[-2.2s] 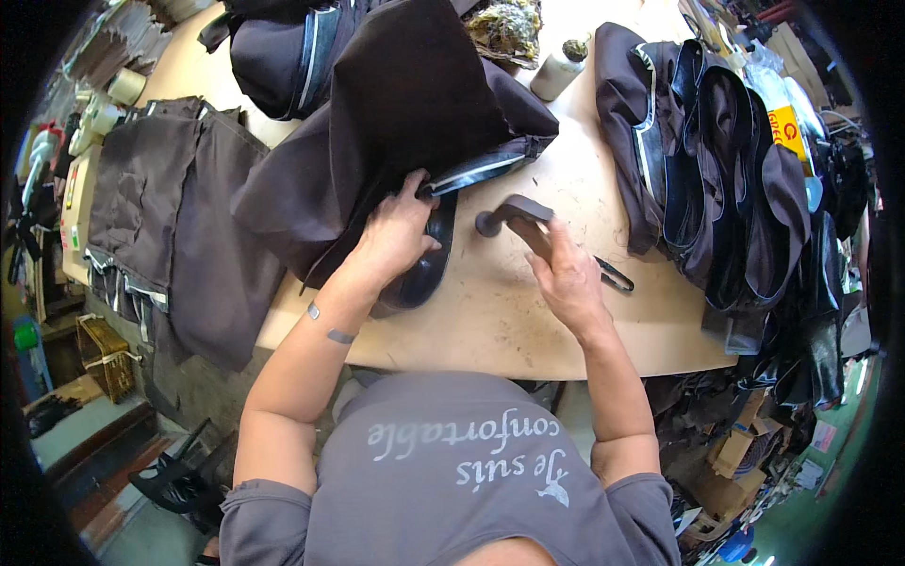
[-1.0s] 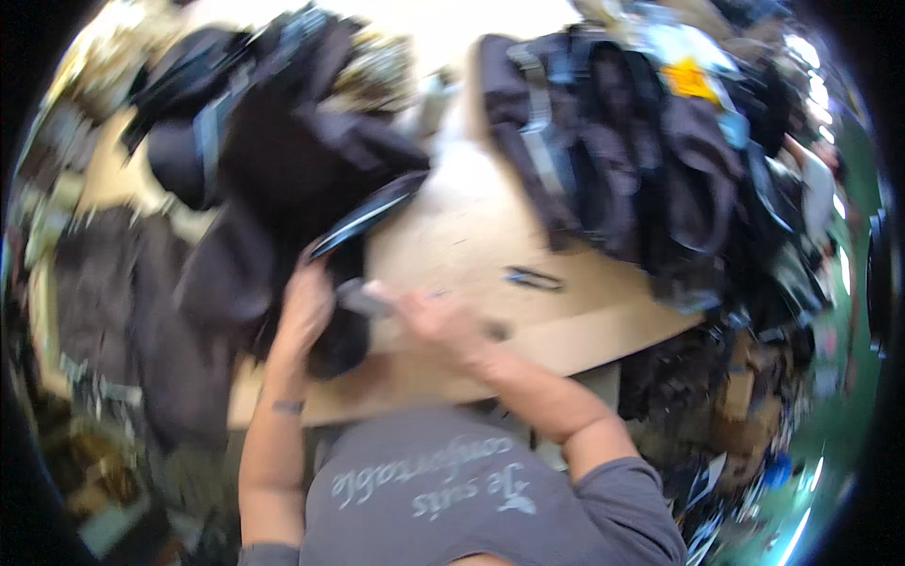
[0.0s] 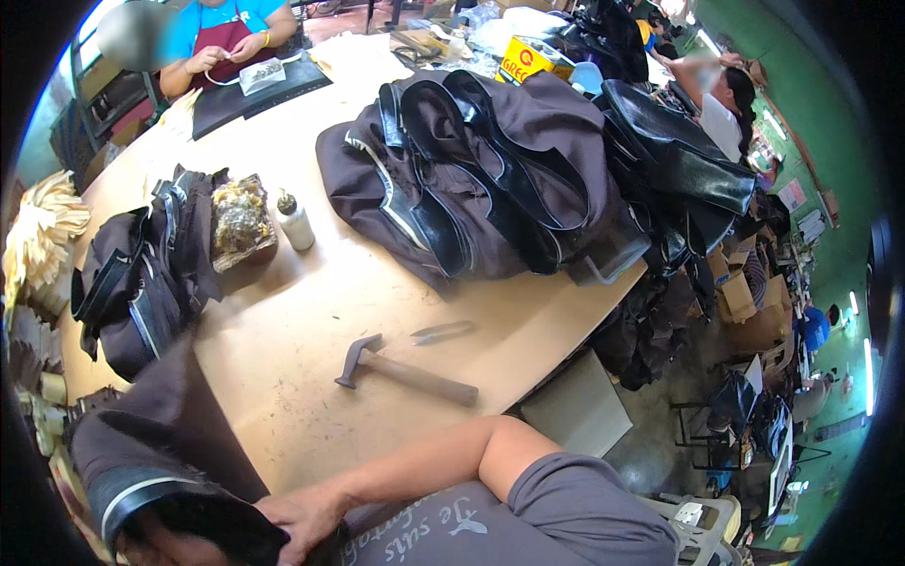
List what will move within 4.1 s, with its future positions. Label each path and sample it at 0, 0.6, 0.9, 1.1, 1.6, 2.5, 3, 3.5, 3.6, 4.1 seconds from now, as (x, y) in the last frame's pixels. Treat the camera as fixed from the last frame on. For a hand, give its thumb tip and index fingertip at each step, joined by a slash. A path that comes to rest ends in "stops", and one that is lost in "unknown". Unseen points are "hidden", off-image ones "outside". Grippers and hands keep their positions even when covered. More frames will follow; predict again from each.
brown fabric bag with black trim: (170, 467) (398, 225) (561, 122) (523, 139) (546, 171) stops
brown fabric bag with black trim: (151, 484) (151, 484) (151, 484) (151, 484) (146, 476) (228, 429) (259, 425) (265, 424) (273, 424) (293, 395)
left hand: (163, 474)/(143, 453) (262, 398)/(234, 361) (211, 428)/(192, 410) (174, 490)/(160, 486) (145, 519)/(136, 519) (297, 452)/(295, 454) (285, 449)/(284, 455) (269, 466)/(268, 453) (235, 466)/(242, 464) (310, 474)/(285, 454)
right hand: (275, 550)/(226, 510) (484, 177)/(487, 156) (593, 85)/(587, 60) (561, 149)/(556, 130) (370, 258)/(349, 251) (281, 442)/(279, 408) (289, 443)/(271, 429) (313, 447)/(303, 442) (319, 422)/(308, 416) (338, 389)/(322, 372)

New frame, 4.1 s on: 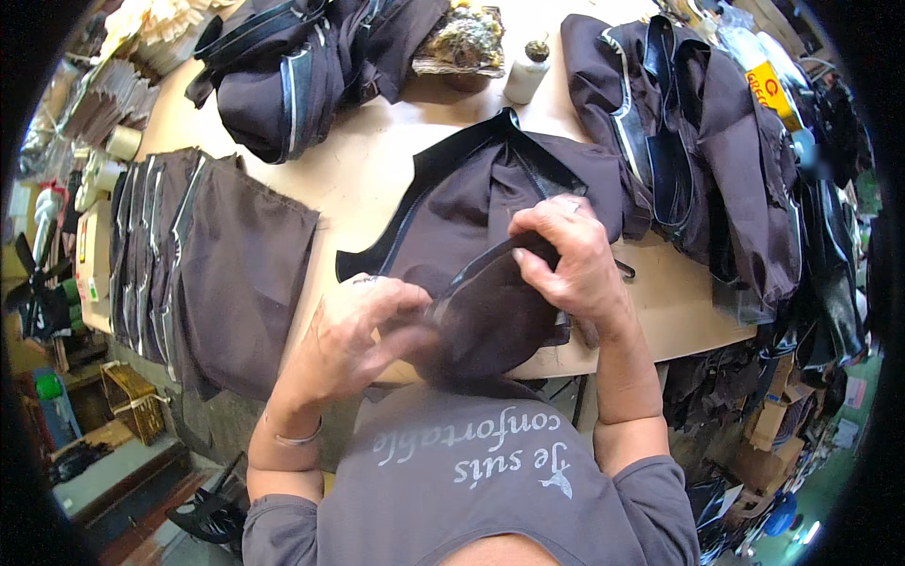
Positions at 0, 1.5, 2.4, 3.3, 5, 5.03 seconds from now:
left hand: (427, 339)/(413, 302) (430, 325)/(416, 306) (435, 338)/(429, 330) (439, 305)/(428, 331) (431, 369)/(424, 327) (431, 368)/(424, 327)
right hand: (519, 261)/(515, 232) (452, 317)/(455, 308) (450, 330)/(453, 307) (460, 307)/(459, 297) (475, 325)/(473, 304) (477, 325)/(475, 303)

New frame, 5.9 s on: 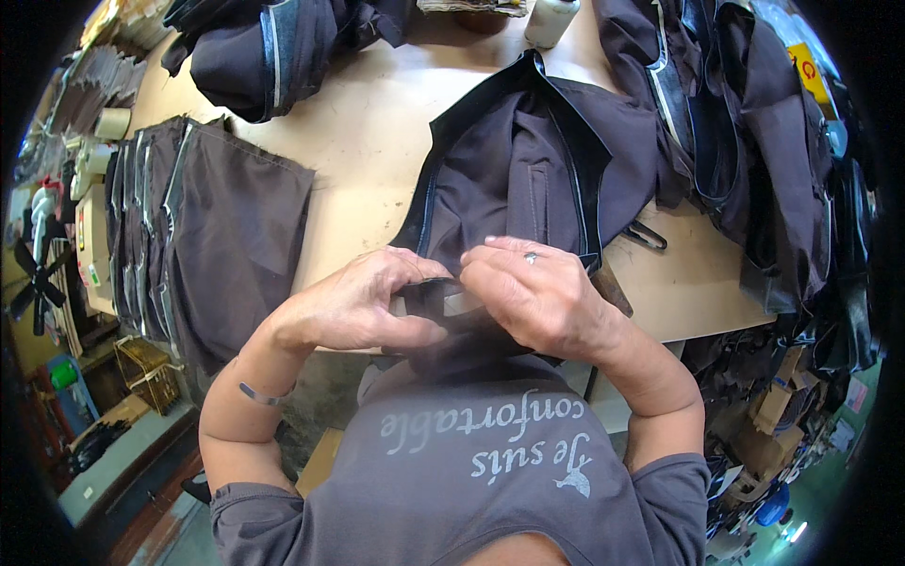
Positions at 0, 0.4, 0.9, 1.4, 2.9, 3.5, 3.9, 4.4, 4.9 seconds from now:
left hand: (437, 341)/(448, 297) (442, 329)/(447, 279) (443, 330)/(425, 297) (433, 312)/(433, 276) (424, 304)/(432, 298) (461, 306)/(450, 310) (458, 290)/(458, 310) (460, 282)/(462, 303) (472, 300)/(470, 317)
right hand: (479, 291)/(472, 271) (479, 281)/(483, 265) (478, 284)/(483, 272) (494, 305)/(481, 275) (501, 299)/(484, 291) (503, 305)/(487, 295) (501, 307)/(484, 301) (509, 300)/(493, 261) (511, 305)/(502, 299)

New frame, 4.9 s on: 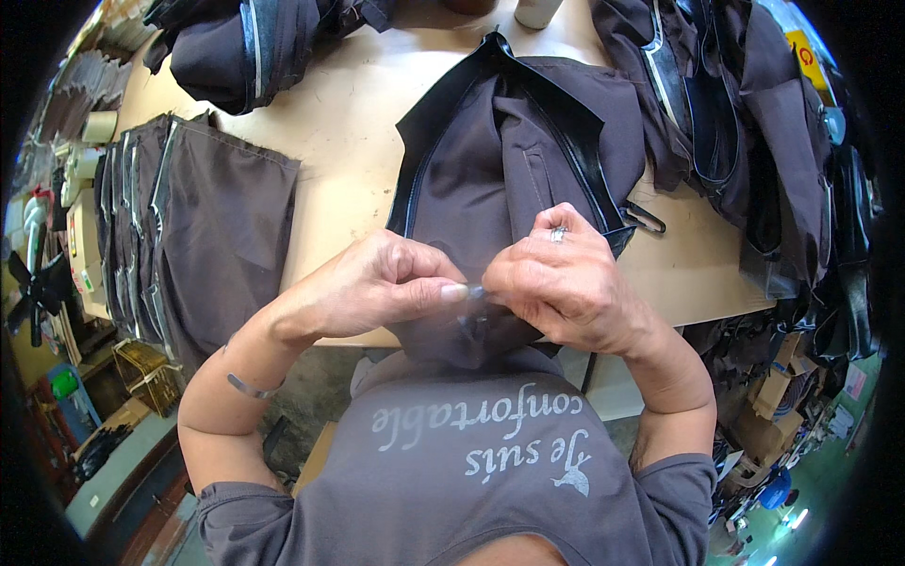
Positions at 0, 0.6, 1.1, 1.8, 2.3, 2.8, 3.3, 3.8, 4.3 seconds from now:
left hand: (464, 289)/(463, 307) (459, 308)/(448, 307) (462, 310)/(435, 317) (457, 309)/(440, 319) (447, 320)/(437, 314) (454, 308)/(442, 304) (458, 302)/(449, 291) (451, 326)/(448, 311) (397, 180)/(416, 100)
right hand: (506, 293)/(496, 287) (513, 278)/(515, 271) (507, 307)/(496, 282) (519, 313)/(515, 292) (505, 285)/(514, 283) (501, 293)/(509, 285) (489, 292)/(503, 284) (487, 335)/(498, 323) (423, 411)/(423, 390)

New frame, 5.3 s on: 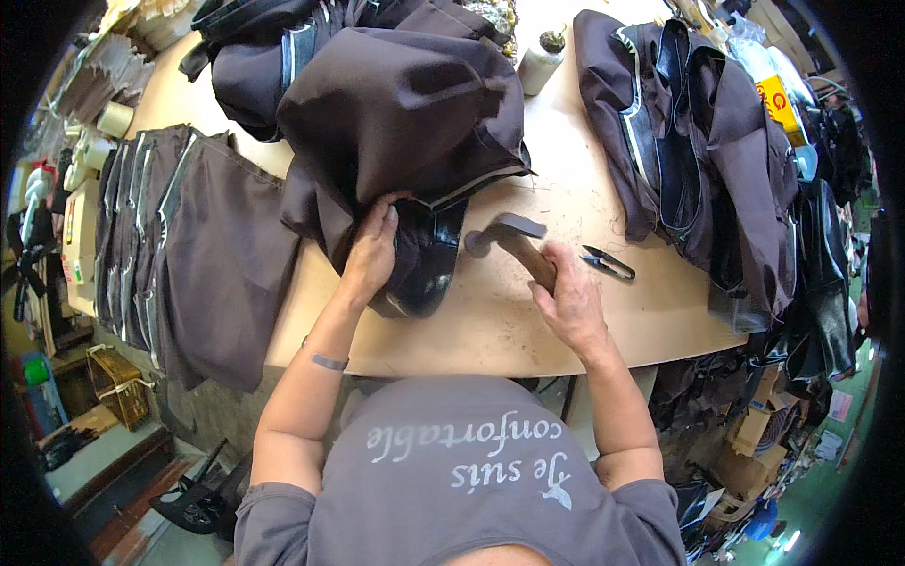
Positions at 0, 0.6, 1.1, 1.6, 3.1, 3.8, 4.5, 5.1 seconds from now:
wooden-handled hammer: (532, 260) (522, 258) (505, 262) (512, 292) hidden hidden (594, 334) (594, 334)
brown fabric bag with black trim: (403, 156) (413, 165) (413, 163) (426, 164) (349, 180) (402, 228) (403, 246) (424, 244)
left hand: (392, 210)/(403, 196) (381, 213)/(376, 207) (380, 212)/(377, 204) (399, 228)/(401, 219) (418, 284)/(362, 199) (507, 423)/(544, 374) (436, 341)/(439, 316) (452, 366)/(439, 323)
right hand: (532, 283)/(541, 246) (528, 267)/(499, 234) (501, 272)/(470, 235) (518, 303)/(501, 277) (447, 255)/(447, 100) (624, 339)/(626, 250) (472, 359)/(488, 328) (473, 356)/(476, 338)

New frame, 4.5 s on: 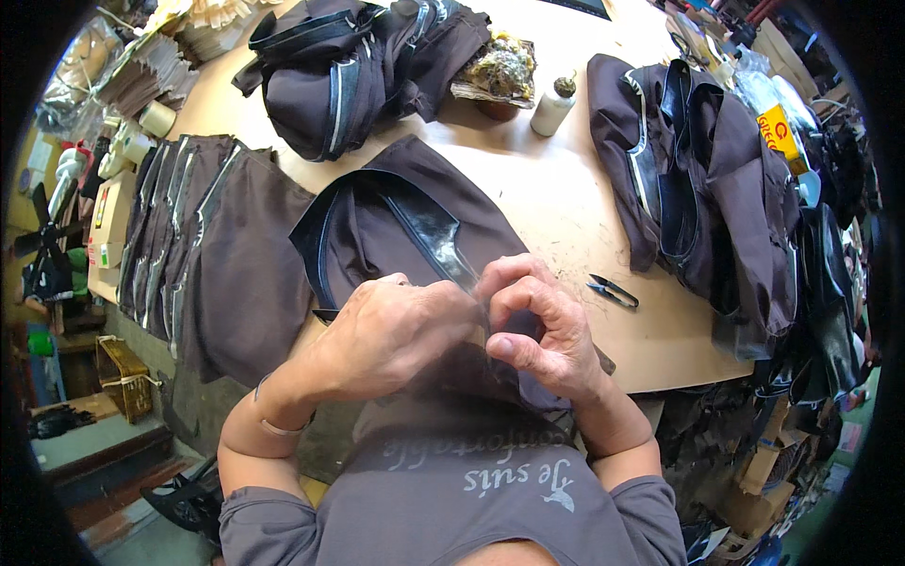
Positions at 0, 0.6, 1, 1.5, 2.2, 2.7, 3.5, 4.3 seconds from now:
brown fabric bag with black trim: (431, 255) (449, 256) (450, 256) (447, 257) (445, 263) (443, 262) (445, 267) (445, 270)
left hand: (453, 338)/(457, 317) (465, 363)/(456, 326) (470, 357)/(461, 332) (465, 350)/(456, 335) (449, 369)/(447, 355) (452, 363)/(448, 355) (469, 376)/(456, 366) (468, 389)/(459, 375)
right hand: (483, 351)/(498, 326) (484, 352)/(487, 338) (482, 353)/(494, 334) (479, 350)/(486, 342) (472, 347)/(472, 329) (475, 339)/(474, 323) (487, 353)/(491, 346) (489, 354)/(493, 348)

